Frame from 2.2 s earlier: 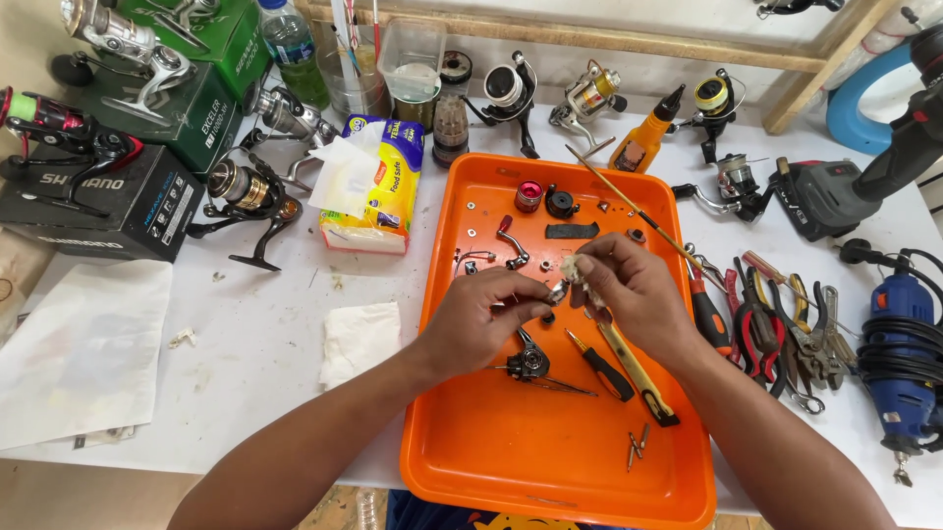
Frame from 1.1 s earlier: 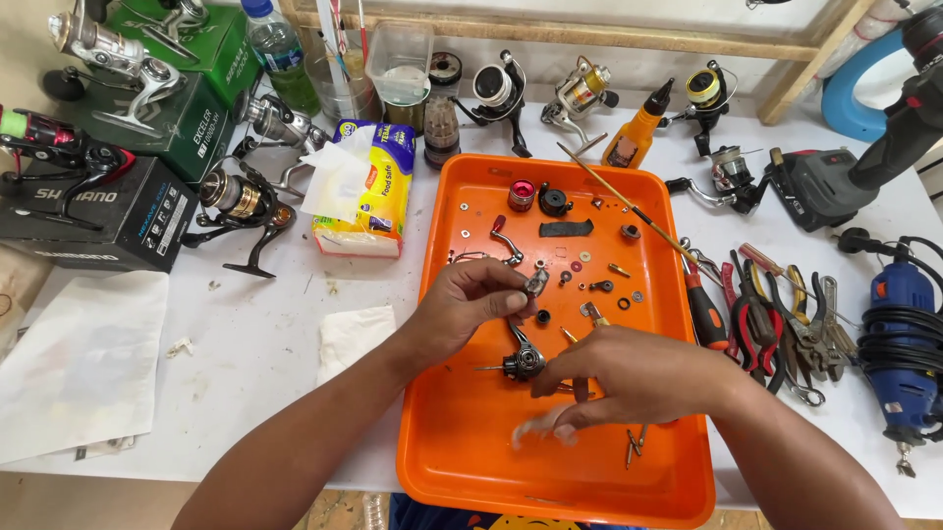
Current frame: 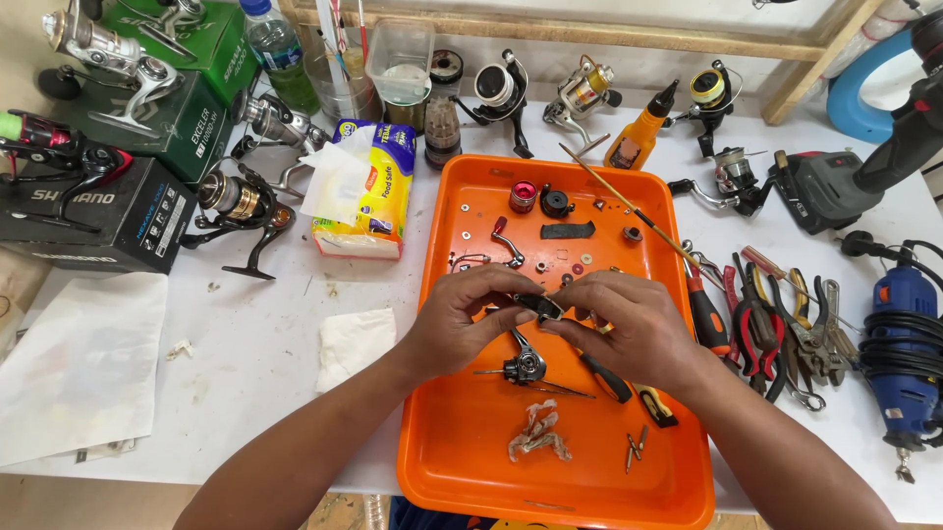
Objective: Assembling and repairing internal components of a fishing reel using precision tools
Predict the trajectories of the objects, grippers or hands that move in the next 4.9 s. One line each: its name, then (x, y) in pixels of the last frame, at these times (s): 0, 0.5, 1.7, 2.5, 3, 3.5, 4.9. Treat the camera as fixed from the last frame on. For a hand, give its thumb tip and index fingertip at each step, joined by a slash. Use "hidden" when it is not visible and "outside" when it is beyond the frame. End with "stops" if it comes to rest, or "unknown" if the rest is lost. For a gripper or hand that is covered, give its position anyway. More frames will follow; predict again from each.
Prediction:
small curved black reel cover: (539, 306) (541, 301) (642, 230) (716, 220) (695, 233) (692, 254) (692, 254)
left hand: (530, 313)/(539, 287) (534, 307)/(547, 286) (522, 289)/(514, 319) (466, 245)/(455, 252) (430, 232)/(440, 238) (435, 239)/(450, 258) (466, 276)/(469, 267)
right hand: (548, 320)/(550, 298) (534, 327)/(553, 310) (627, 263)/(647, 192) (698, 244)/(711, 211) (700, 239)/(716, 196) (556, 402)/(548, 367) (533, 389)/(515, 358)

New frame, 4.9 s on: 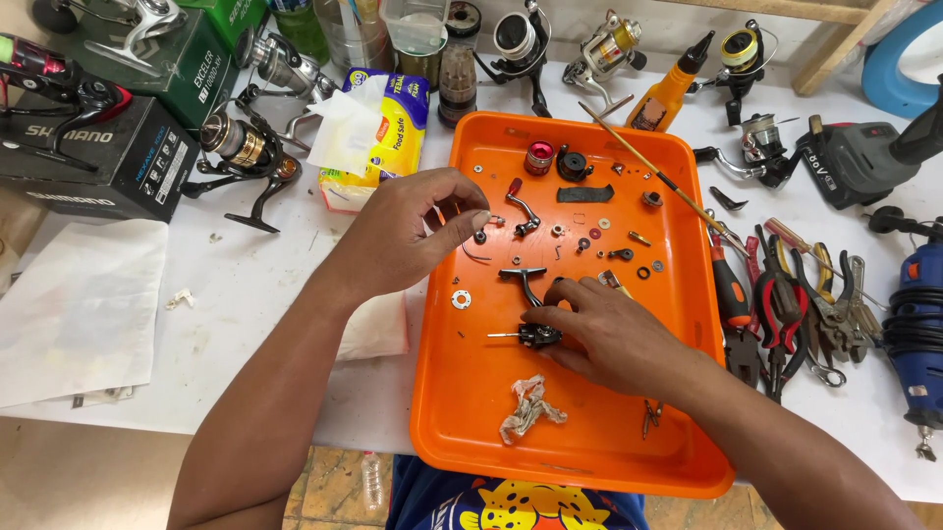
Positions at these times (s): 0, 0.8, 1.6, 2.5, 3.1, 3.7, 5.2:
crumpled dirty tissue: (529, 408) (529, 408) (551, 406) (566, 273) (565, 260) (588, 297) (570, 266)
black fishing reel body: (538, 331) (534, 341) (535, 335) (550, 281) (556, 283) (549, 270) (560, 289)
left hand: (484, 217)/(487, 210) (514, 247)/(518, 240) (530, 360)/(524, 332) (567, 314)/(573, 246) (572, 315)/(578, 210) (560, 297)/(573, 225) (565, 320)/(576, 226)
right hand: (546, 349)/(528, 316) (541, 357)/(524, 326) (564, 412)/(559, 402) (576, 282)/(578, 252) (589, 272)/(573, 245) (577, 310)/(578, 290) (576, 305)/(558, 245)

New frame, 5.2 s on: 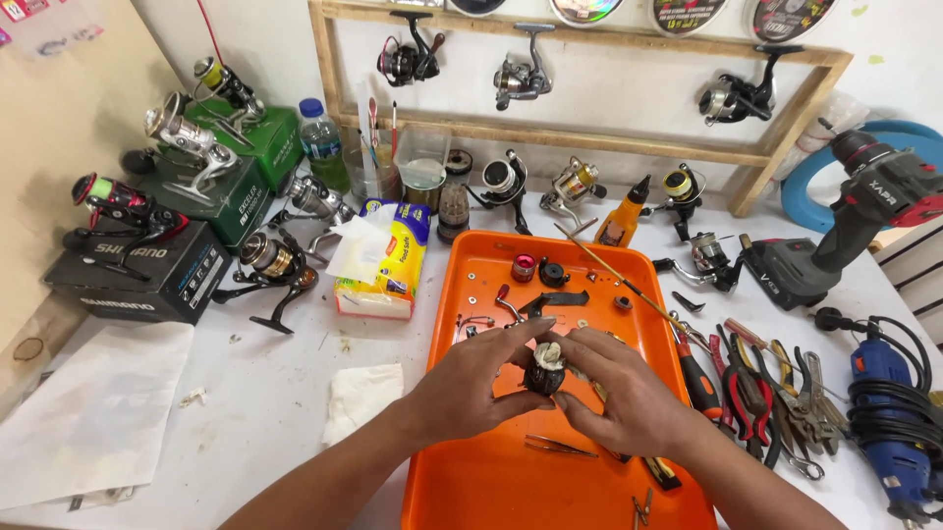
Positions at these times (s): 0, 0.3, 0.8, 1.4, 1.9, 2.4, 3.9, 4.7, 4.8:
crumpled dirty tissue: (548, 355) (553, 369) (542, 350) (540, 376) (553, 366) (543, 398) (518, 478) stops
black fishing reel body: (542, 375) (547, 387) (541, 378) (535, 360) (545, 385) (517, 338) (549, 371) (502, 339) (501, 339)
black and orange screwdriver: (616, 449) (616, 449) (616, 449) (616, 449) (616, 449) (616, 449) (616, 449) (597, 425) (594, 424)
left hand: (548, 404)/(551, 323) (552, 416)/(557, 329) (551, 407)/(547, 323) (539, 386)/(550, 331) (553, 416)/(557, 329) (523, 365)/(512, 281) (547, 400)/(554, 339) (507, 355)/(511, 318) (502, 359)/(514, 321)
right hand: (557, 391)/(539, 339) (572, 374)/(543, 342) (569, 371)/(546, 353) (550, 394)/(534, 393) (568, 362)/(554, 355) (559, 402)/(556, 390) (575, 363)/(559, 356) (597, 426)/(613, 420) (596, 435)/(616, 428)

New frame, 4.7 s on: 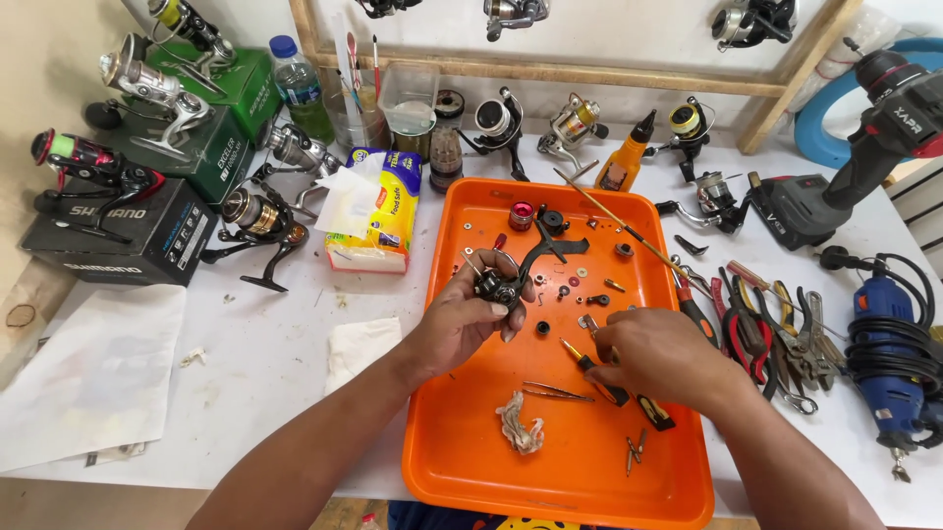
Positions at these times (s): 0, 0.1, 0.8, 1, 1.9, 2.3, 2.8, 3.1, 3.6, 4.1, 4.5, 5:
black fishing reel body: (500, 290) (498, 290) (491, 282) (501, 284) (510, 311) (514, 310) (515, 301) (514, 297) (510, 295) (509, 294) (515, 292) (504, 284)
black and orange screwdriver: (597, 374) (594, 372) (586, 301) (583, 316) (571, 340) (569, 337) (572, 340) (569, 339) (561, 338) (547, 335) (568, 341) (598, 308)
left hand: (505, 306)/(508, 268) (500, 310)/(511, 271) (475, 289)/(505, 256) (485, 283)/(522, 257) (497, 281)/(540, 308) (500, 283)/(542, 303) (504, 296)/(535, 297) (503, 296)/(527, 294) (505, 297)/(527, 292) (508, 296)/(527, 291) (505, 295)/(530, 293) (492, 281)/(504, 238)
right hand: (597, 372)/(613, 366) (596, 380)/(616, 373) (590, 310)/(589, 294) (590, 318)/(581, 303) (569, 342)/(565, 314) (566, 341)/(566, 315) (566, 336)/(546, 319) (557, 336)/(545, 311) (555, 339)/(543, 309) (553, 337)/(543, 312) (598, 330)/(545, 317) (580, 306)/(576, 270)

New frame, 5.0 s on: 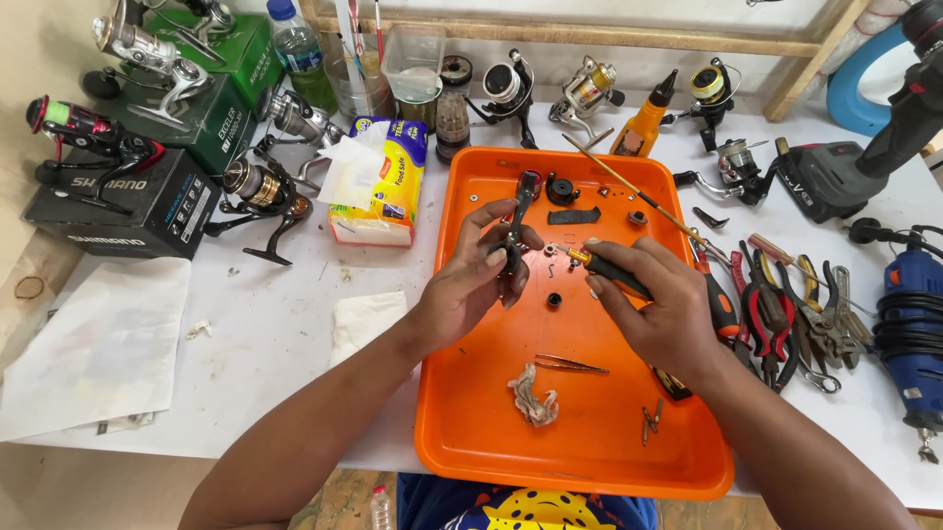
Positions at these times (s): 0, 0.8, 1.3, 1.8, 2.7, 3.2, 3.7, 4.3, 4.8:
black fishing reel body: (511, 255) (502, 262) (508, 269) (502, 275) (502, 288) (508, 300) (508, 306) (505, 301) (506, 290)
black and orange screwdriver: (610, 272) (592, 292) (585, 297) (579, 298) (576, 307) (585, 311) (579, 316) (578, 311) (599, 288)
left hand: (498, 251)/(512, 206) (493, 238)/(532, 210) (502, 251)/(545, 216) (539, 299)/(536, 220) (535, 305)/(545, 280) (532, 316)/(558, 286) (526, 323)/(549, 293) (528, 319)/(553, 290) (535, 302)/(558, 250)
right hand: (591, 278)/(587, 239) (580, 299)/(579, 270) (574, 303)/(573, 279) (572, 298)/(552, 290) (566, 313)/(553, 294) (573, 315)/(555, 296) (566, 320)/(558, 300) (593, 307)/(568, 300) (593, 292)/(591, 268)

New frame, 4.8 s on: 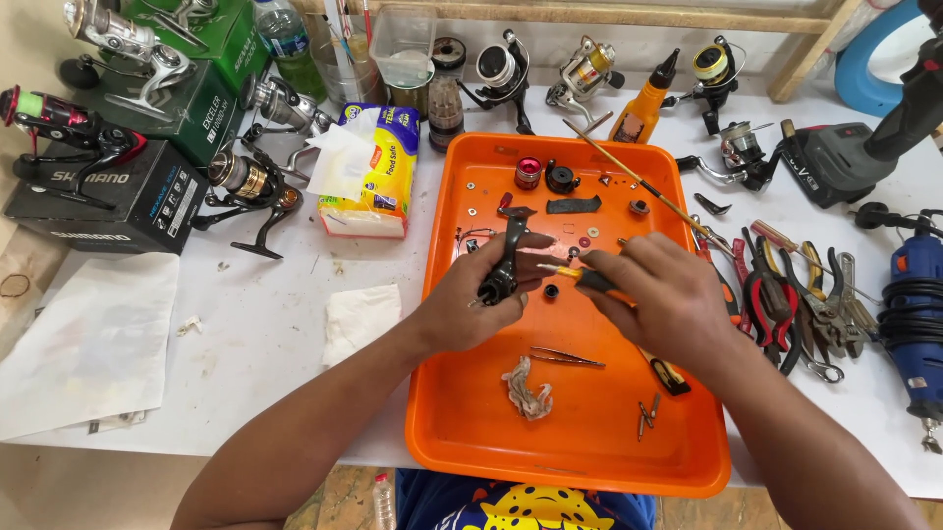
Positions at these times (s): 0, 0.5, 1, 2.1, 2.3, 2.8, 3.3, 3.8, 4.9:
black fishing reel body: (498, 283) (515, 299) (530, 309) (499, 280) (492, 283) (491, 278) (521, 333) (523, 304) (497, 278)
black and orange screwdriver: (594, 280) (606, 300) (581, 338) (836, 161) (775, 176) (676, 206) (619, 273) (605, 254) (573, 314)
left hand: (528, 295)/(552, 241) (545, 308)/(548, 263) (537, 318)/(562, 250) (491, 255)/(535, 248) (480, 237)/(536, 258) (479, 228)/(516, 269) (533, 283)/(557, 333) (511, 259)/(568, 288) (461, 233)/(523, 275)
right hand: (588, 284)/(586, 259) (569, 314)/(561, 288) (552, 311)/(546, 303) (790, 138)/(781, 186) (716, 178)/(754, 123) (653, 237)/(676, 200) (584, 299)/(596, 238) (583, 263)/(584, 274) (570, 314)/(549, 301)

